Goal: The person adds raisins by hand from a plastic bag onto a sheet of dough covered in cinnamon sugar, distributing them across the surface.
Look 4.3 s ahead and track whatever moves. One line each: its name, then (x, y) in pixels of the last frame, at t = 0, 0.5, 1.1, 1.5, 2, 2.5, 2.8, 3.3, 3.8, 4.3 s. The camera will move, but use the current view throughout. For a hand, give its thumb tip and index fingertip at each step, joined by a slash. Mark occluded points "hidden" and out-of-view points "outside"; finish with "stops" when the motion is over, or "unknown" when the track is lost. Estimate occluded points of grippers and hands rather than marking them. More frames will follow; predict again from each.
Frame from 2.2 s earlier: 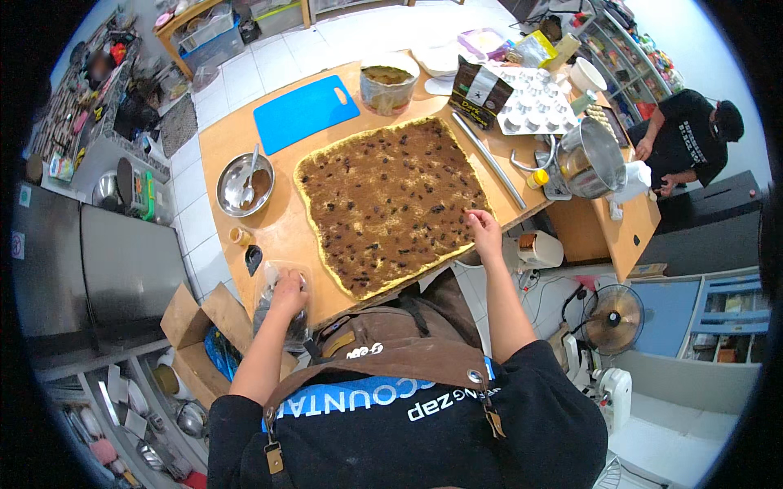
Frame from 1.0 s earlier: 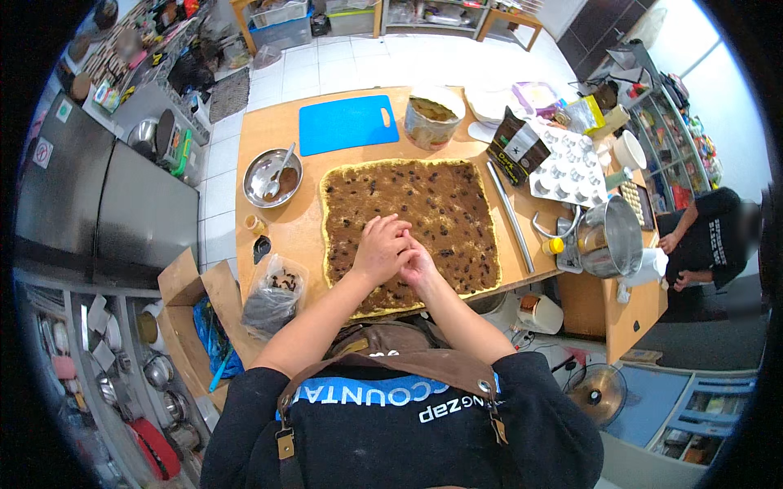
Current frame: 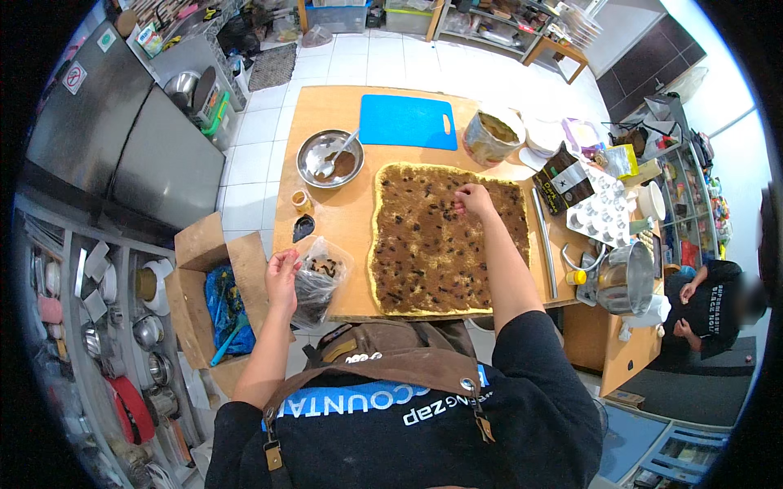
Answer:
clear plastic bag of raisins: (316, 284) (316, 284) (308, 289) (315, 287) (312, 292) (309, 293) (304, 296) (308, 296) (324, 295) (324, 295)
handful of raisins: (458, 204) (412, 184) hidden hidden hidden hidden hidden hidden hidden hidden
left hand: (289, 254)/(290, 254) (281, 266)/(282, 267) (323, 278)/(326, 272) (326, 277)/(326, 265) (324, 279)/(326, 265) (315, 291)/(320, 274) (315, 292)/(323, 274) (316, 278)/(322, 271) (381, 265)/(384, 258) (478, 285)/(484, 274)
right hand: (451, 196)/(451, 194) (412, 183)/(407, 181) (404, 165)/(394, 161) (449, 171)/(440, 162) (479, 216)/(480, 213) (480, 283)/(478, 281) (503, 289)/(501, 286) (512, 288)/(509, 285) (476, 266)/(469, 264) (480, 254)/(469, 255)

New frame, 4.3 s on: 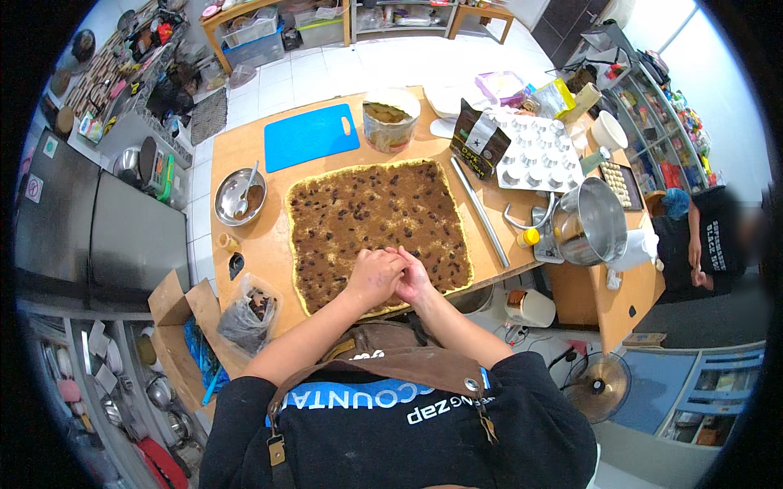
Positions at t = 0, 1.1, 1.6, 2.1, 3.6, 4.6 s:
handful of raisins: hidden (391, 232) (394, 238) (389, 249) (361, 251) (376, 253)
left hand: (400, 278)/(403, 265) (376, 219)/(391, 208) (392, 231)/(393, 226) (389, 234)/(388, 234) (355, 229)/(358, 235) (373, 235)/(374, 239)
right hand: (402, 245)/(388, 249) (411, 228)/(408, 217) (406, 232)/(404, 222) (399, 238)/(400, 228) (421, 159)/(417, 155) (384, 245)/(378, 237)

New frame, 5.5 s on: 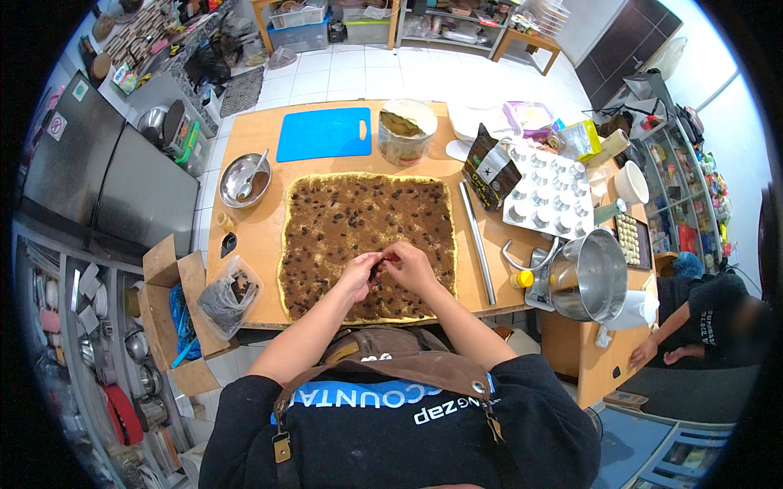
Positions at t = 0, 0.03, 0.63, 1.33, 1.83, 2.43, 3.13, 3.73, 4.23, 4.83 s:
handful of raisins: (374, 269) (375, 269) (381, 254) (365, 222) (405, 236) (429, 216) hidden hidden hidden hidden
left hand: (379, 254)/(382, 256) (378, 253)/(382, 256) (383, 235)/(385, 237) (365, 209)/(372, 209) (389, 218)/(411, 213) (343, 221)/(362, 213) (243, 292)/(253, 275) (230, 302)/(238, 285) (225, 316)/(231, 299) (228, 307)/(236, 291)
right hand: (389, 260)/(390, 252) (389, 261)/(389, 253) (399, 242)/(401, 237) (445, 214)/(439, 211) (423, 225)/(412, 217) (433, 200)/(425, 206) (413, 197)/(412, 194) (415, 189)/(412, 187) (421, 177)/(414, 171) (427, 183)/(421, 176)

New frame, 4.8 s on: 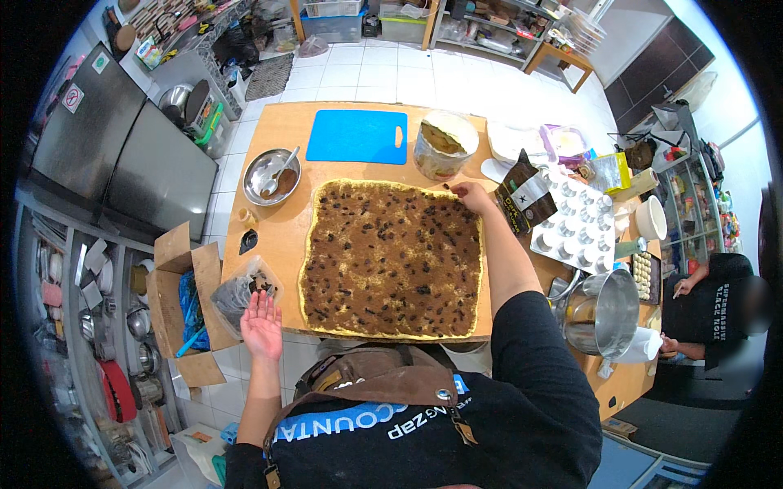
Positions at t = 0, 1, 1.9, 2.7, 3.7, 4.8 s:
pinch of raisins: hidden hidden hidden (263, 282) (356, 219) hidden
left hand: (245, 310)/(255, 293) (227, 324)/(235, 308) (252, 293)/(250, 279) (252, 291)/(245, 274) (224, 293)/(223, 278) (228, 305)/(221, 289)
right hand: (458, 199)/(452, 191) (442, 185)/(443, 181) (317, 219)/(316, 215) (269, 289)/(266, 282) (357, 219)/(357, 213) (343, 187)/(341, 183)

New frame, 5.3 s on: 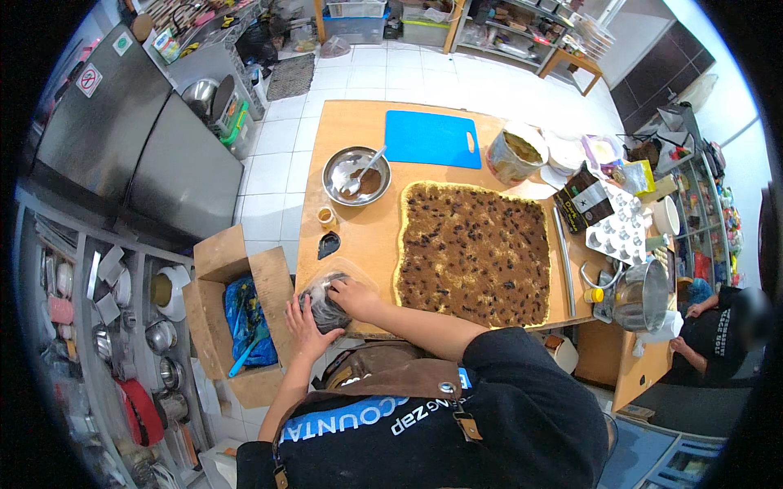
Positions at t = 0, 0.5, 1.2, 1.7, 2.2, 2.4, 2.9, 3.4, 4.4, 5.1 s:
clear plastic bag of raisins: (325, 304) (328, 303) hidden hidden (332, 302) (334, 300) (334, 300) (334, 300) hidden (340, 294)
pinch of raisins: hidden (338, 289) (472, 193) (448, 190) hidden hidden hidden hidden hidden hidden
right hand: (339, 301)/(335, 295) (343, 296)/(340, 292) (470, 196)/(468, 193) (450, 192)/(445, 187) (426, 185)/(423, 175) (424, 183)/(425, 176) (414, 184)/(414, 178) (417, 186)/(415, 181) (415, 187)/(422, 184) (417, 225)/(417, 221)

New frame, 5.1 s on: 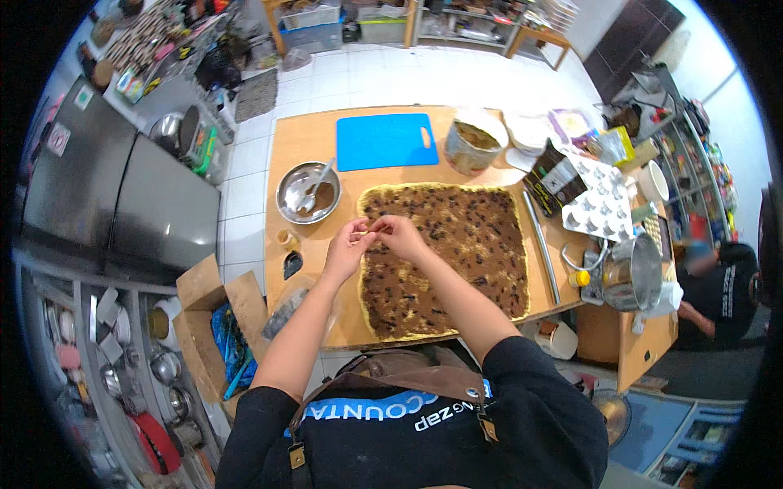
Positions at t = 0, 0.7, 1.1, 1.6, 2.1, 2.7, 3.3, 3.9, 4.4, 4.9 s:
clear plastic bag of raisins: (290, 313) (290, 313) (290, 313) (290, 313) (290, 313) (290, 313) (309, 327) (293, 325) (298, 322) (294, 328)
pinch of raisins: hidden hidden hidden hidden hidden hidden hidden hidden (328, 293) (413, 246)
left hand: (372, 239)/(364, 224) (423, 239)/(422, 235) (396, 217)/(392, 213) (387, 220)/(385, 209) (385, 248)/(389, 234) (395, 271)/(398, 248) (309, 311)/(286, 283) (315, 345)/(288, 312) (316, 345)/(286, 311) (305, 336)/(267, 308)
right hand: (376, 233)/(376, 229) (453, 241)/(456, 236) (477, 233)/(475, 227) (477, 240)/(477, 229) (441, 257)/(431, 246) (425, 271)/(418, 266) (334, 303)/(327, 298) (316, 313)/(316, 308) (328, 288)/(328, 283) (414, 243)/(410, 240)

